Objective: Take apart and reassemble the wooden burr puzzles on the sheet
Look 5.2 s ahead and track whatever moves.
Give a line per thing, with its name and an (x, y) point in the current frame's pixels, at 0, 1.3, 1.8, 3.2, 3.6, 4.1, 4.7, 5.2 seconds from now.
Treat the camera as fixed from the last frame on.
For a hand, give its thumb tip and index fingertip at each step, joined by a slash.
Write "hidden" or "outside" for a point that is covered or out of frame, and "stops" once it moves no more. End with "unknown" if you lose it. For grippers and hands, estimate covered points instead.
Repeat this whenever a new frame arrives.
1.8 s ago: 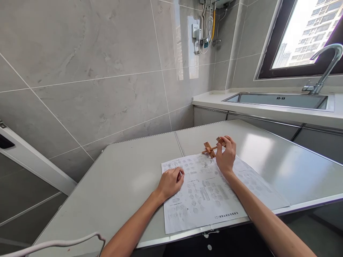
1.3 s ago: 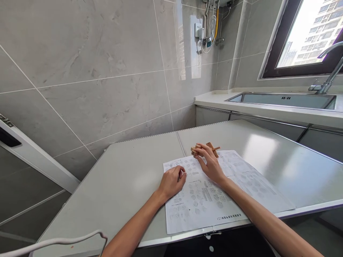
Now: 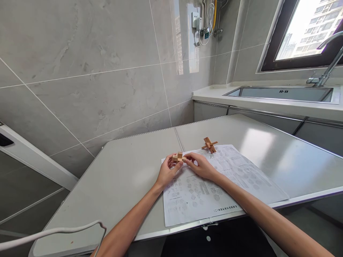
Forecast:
left hand: (183, 162)/(178, 155) (187, 168)/(180, 156) (188, 170)/(182, 159) (179, 161)/(178, 159) (178, 160)/(179, 160) (174, 159)/(174, 160) (170, 160)/(168, 162) (174, 166)/(171, 168)
right hand: (185, 160)/(183, 160) (185, 165)/(183, 162) (186, 163)/(182, 160) (186, 160)/(184, 158) (187, 162)/(182, 160) (185, 162)/(182, 162) (190, 156)/(191, 158) (189, 159)/(192, 160)

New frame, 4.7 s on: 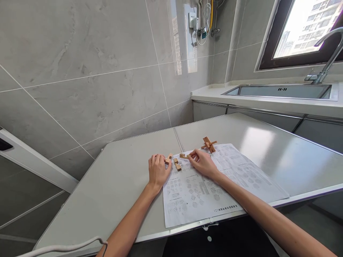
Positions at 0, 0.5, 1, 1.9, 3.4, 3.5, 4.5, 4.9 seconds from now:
small light wooden burr puzzle: (176, 162) (176, 163) (178, 164) (178, 167) (165, 161) stops
left hand: (169, 160)/(168, 163) (173, 167)/(171, 168) (180, 174)/(176, 165) (186, 172)/(182, 162) (183, 171)/(185, 168) (184, 174)/(187, 172) (187, 177)/(189, 176) (186, 177)/(189, 176)
right hand: (189, 157)/(191, 158) (189, 159)/(192, 160) (186, 164)/(188, 163) (187, 169)/(183, 167) (188, 166)/(184, 166) (188, 166)/(185, 166) (198, 154)/(200, 141) (200, 153)/(202, 139)

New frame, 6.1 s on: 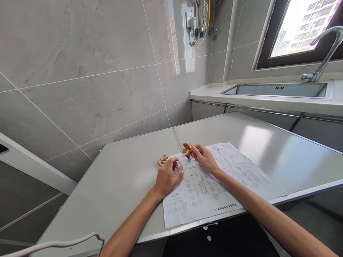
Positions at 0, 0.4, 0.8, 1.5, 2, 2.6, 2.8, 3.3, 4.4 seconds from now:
brown flat-plank wooden cross puzzle: (188, 151) (181, 162) (179, 164) (179, 166) (179, 166) (177, 166) (177, 166) (178, 162) (180, 164)
left hand: (181, 168)/(180, 162) (186, 171)/(175, 153) (188, 174)/(177, 154) (189, 176)/(178, 155) (189, 177)/(179, 157) (187, 175)/(177, 155) (186, 174)/(177, 155) (186, 173)/(176, 154) (184, 169)/(185, 160)
right hand: (193, 146)/(193, 153) (186, 154)/(190, 162) (185, 158)/(188, 163) (183, 161)/(186, 163) (184, 161)/(185, 164) (185, 162)/(183, 163) (185, 162)/(183, 163) (189, 154)/(186, 155) (187, 159)/(189, 156)

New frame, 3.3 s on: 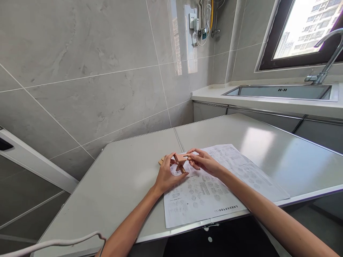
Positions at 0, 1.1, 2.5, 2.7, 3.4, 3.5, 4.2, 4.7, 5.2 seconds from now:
left hand: (187, 173)/(178, 154) (186, 169)/(187, 160) (176, 161)/(181, 157) (176, 161)/(181, 158) (178, 165)/(182, 163) (178, 166)/(182, 163) (177, 161)/(181, 160) (173, 157)/(178, 161) (179, 160)/(181, 162)
right hand: (191, 154)/(188, 156) (189, 160)/(190, 157) (187, 157)/(185, 159) (186, 159)/(183, 159) (186, 162)/(188, 167) (186, 163)/(188, 168) (187, 160)/(190, 165) (186, 162)/(190, 168) (192, 151)/(197, 159)

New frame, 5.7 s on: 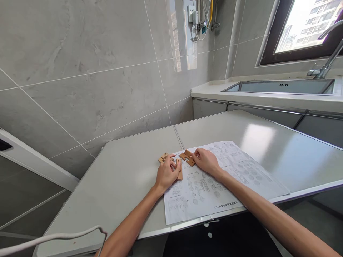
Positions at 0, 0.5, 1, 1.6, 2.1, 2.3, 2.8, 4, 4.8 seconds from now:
brown flat-plank wooden cross puzzle: (185, 161) (183, 164) (182, 168) (177, 173) stops
left hand: (180, 163)/(177, 157) (177, 163)/(176, 162) (174, 163)/(176, 161) (161, 153)/(162, 154) (162, 153)/(162, 154) (163, 153)/(163, 155) (159, 153)/(160, 154) (160, 153)/(161, 154) (166, 155)/(162, 154)
right hand: (193, 154)/(197, 159) (190, 158)/(196, 163) (188, 161)/(196, 167) (185, 165)/(193, 171) (184, 166)/(190, 172) (184, 165)/(191, 172) (190, 161)/(196, 167) (192, 165)/(198, 168) (191, 165)/(197, 168)

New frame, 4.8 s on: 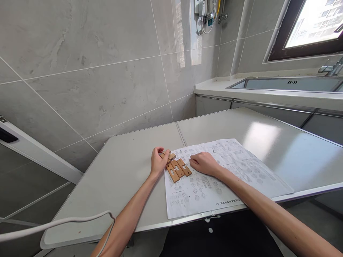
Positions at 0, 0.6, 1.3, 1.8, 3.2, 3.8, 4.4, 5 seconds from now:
small light wooden burr puzzle: (168, 156) (168, 155) (169, 155) (168, 154) (185, 160) (186, 159) (187, 155) (185, 151)
left hand: (168, 151)/(164, 150) (176, 156)/(167, 149) (176, 157)/(168, 150) (175, 156)/(167, 150) (190, 167)/(186, 151) (192, 169)/(184, 150) (189, 164)/(181, 151) (184, 157)/(178, 148)
right hand: (193, 161)/(199, 164) (193, 161)/(199, 165) (193, 161)/(199, 165) (193, 161)/(199, 165) (188, 155)/(181, 157) (189, 158)/(183, 162) (190, 150)/(183, 155) (191, 146)/(196, 155)

